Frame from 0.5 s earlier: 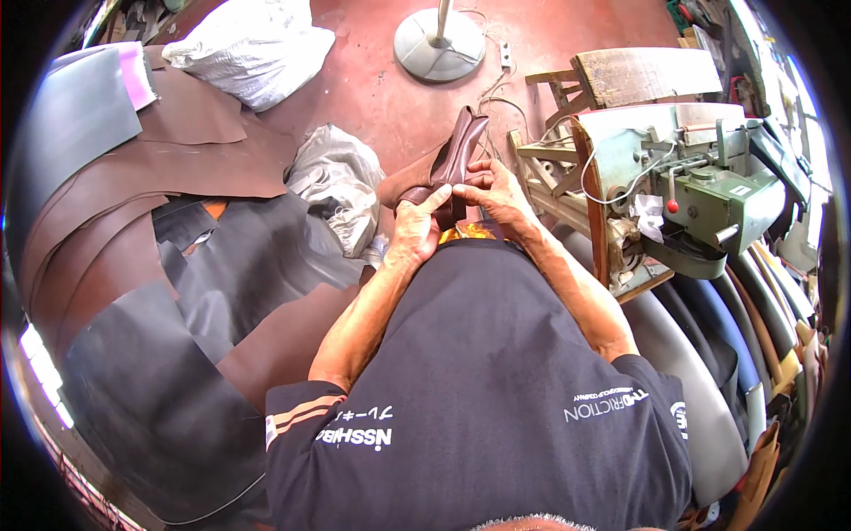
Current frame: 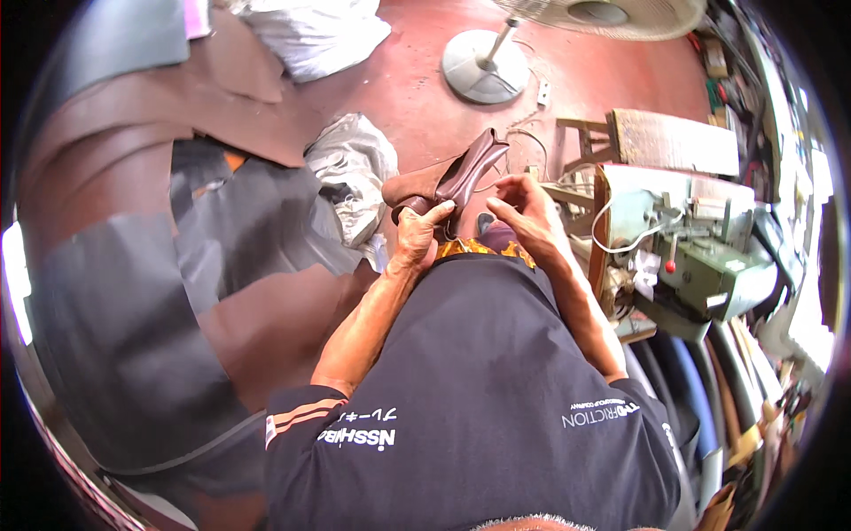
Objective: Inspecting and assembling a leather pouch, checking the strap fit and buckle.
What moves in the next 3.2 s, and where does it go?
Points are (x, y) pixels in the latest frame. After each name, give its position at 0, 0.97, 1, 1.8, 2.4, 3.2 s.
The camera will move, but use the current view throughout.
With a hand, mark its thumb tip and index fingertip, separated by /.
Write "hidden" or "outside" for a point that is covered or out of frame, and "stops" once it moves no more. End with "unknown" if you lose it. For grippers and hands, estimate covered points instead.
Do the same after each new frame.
brown leather pouch: (445, 181) (398, 383) (399, 392) (446, 497) outside outside
left hand: (450, 206)/(449, 196) (417, 386)/(408, 376) (418, 394)/(408, 385) (458, 498)/(453, 493) outside/(462, 529) outside
right hand: (491, 206)/(499, 191) outside outside (403, 516)/(399, 519) (403, 486)/(402, 476) (417, 507)/(415, 502)

